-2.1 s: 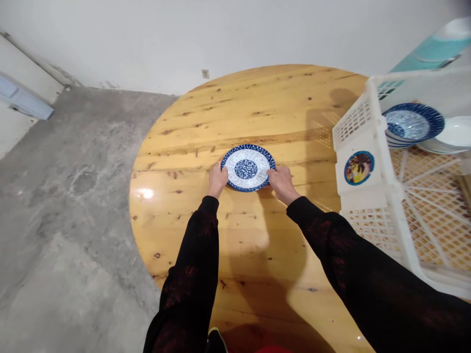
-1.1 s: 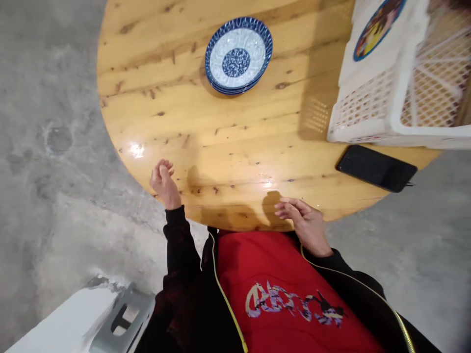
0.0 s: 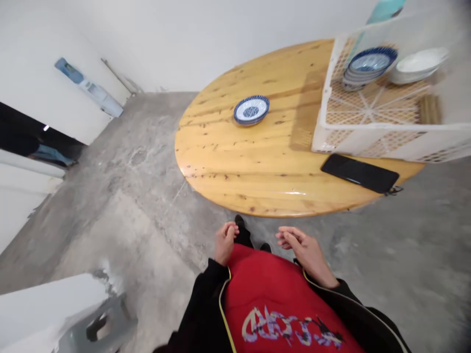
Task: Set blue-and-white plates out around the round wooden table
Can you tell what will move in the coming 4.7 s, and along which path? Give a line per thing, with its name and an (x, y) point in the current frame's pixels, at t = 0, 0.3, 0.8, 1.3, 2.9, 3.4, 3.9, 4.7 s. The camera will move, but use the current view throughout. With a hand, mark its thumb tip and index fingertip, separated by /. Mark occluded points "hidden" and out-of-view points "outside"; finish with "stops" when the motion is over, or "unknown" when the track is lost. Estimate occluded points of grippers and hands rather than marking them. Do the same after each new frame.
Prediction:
blue-and-white patterned plate: (251, 110) (251, 110) (251, 110) (251, 110) hidden (242, 117) (225, 174) (237, 173)
left hand: (235, 225)/(238, 226) (229, 206)/(233, 207) (172, 203)/(177, 204) (188, 188)/(193, 190) unknown
right hand: (280, 231)/(279, 232) (306, 239)/(307, 240) (222, 216)/(228, 219) (209, 204)/(214, 210) unknown

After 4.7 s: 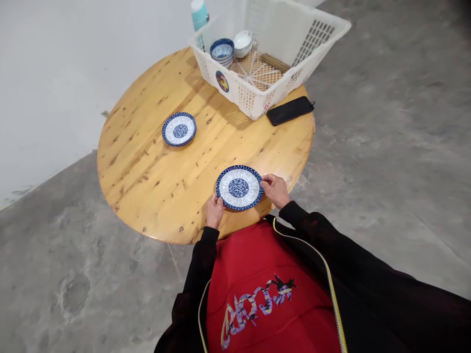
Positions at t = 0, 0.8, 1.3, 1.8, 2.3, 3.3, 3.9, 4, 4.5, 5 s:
blue-and-white patterned plate: (240, 187) (235, 190) (234, 183) stops
left hand: (222, 199)/(225, 197) (218, 202)/(221, 199) (216, 195)/(219, 192) (215, 194)/(218, 191) (214, 194)/(217, 196) (215, 195)/(217, 199) (213, 196)/(217, 198) (213, 196)/(217, 198) (198, 203)/(201, 202) (159, 239)/(163, 235)

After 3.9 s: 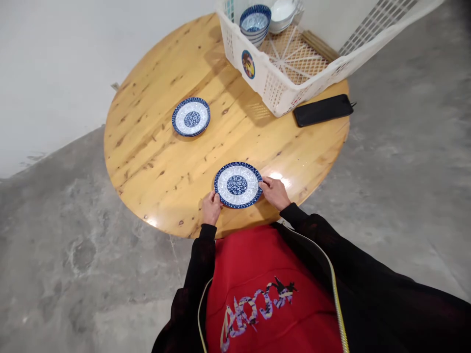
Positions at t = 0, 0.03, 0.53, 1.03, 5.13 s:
blue-and-white patterned plate: (191, 117) (191, 117) (191, 117) (191, 117) (137, 187)
left hand: (217, 194)/(221, 197) (217, 194)/(221, 197) (201, 199)/(204, 199) (158, 228)/(163, 224) unknown
right hand: (260, 183)/(259, 188) (260, 183)/(259, 188) (267, 178)/(266, 177) (231, 208)/(231, 203) (150, 201)/(155, 201)

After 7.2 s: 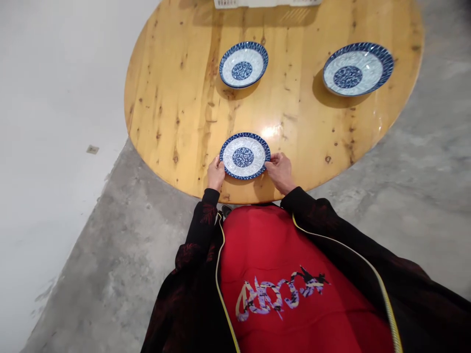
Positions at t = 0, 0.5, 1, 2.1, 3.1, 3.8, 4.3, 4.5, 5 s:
blue-and-white patterned plate: (244, 66) (244, 66) (244, 66) (244, 66) (244, 66) (243, 69) (242, 70) (241, 67) (210, 62)
right hand: (266, 163)/(268, 159) (265, 162)/(265, 158) (264, 158)/(266, 158) (261, 171)/(264, 169) (255, 77)/(253, 86) (259, 83)/(262, 84) (261, 84)/(264, 81) (261, 82)/(261, 80) (229, 82)/(226, 70)

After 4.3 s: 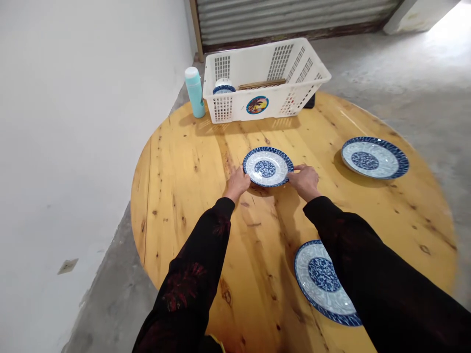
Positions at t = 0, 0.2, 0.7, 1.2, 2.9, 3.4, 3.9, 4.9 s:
blue-and-white patterned plate: (268, 168) (268, 167) (259, 181) (196, 250) (195, 224) (195, 223) (196, 224) (193, 227)
left hand: (247, 174)/(246, 167) (250, 174)/(245, 163) (228, 186)/(229, 188) (174, 248)/(174, 255) unknown
right hand: (290, 176)/(289, 171) (291, 175)/(287, 172) (289, 197)/(283, 187) (217, 267)/(222, 261) (206, 241)/(212, 237) (207, 242)/(213, 238) (208, 243)/(214, 238) (241, 227)/(241, 230)

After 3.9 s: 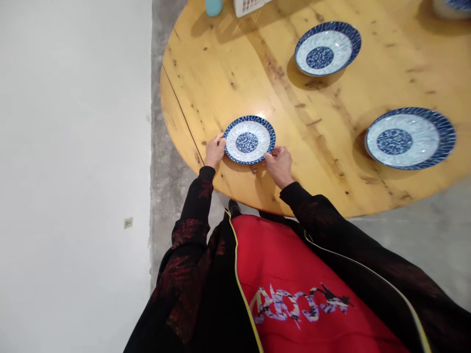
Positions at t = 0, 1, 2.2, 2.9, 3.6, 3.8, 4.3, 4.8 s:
blue-and-white patterned plate: (327, 50) (327, 50) (284, 73) (209, 83) (201, 100) (198, 93) (195, 78) (193, 74)
left hand: (225, 138)/(229, 136) (219, 131)/(224, 129) (266, 79)/(265, 84) (191, 90)/(188, 93) (188, 92)/(189, 100) (187, 83)/(190, 88) (188, 68)/(191, 73) (183, 63)/(183, 70)
right hand: (264, 154)/(268, 149) (306, 121)/(307, 123) (295, 88)/(300, 86) (226, 91)/(230, 91) (208, 117)/(214, 122) (201, 111)/(207, 115) (196, 97)/(200, 101) (197, 99)/(199, 104)

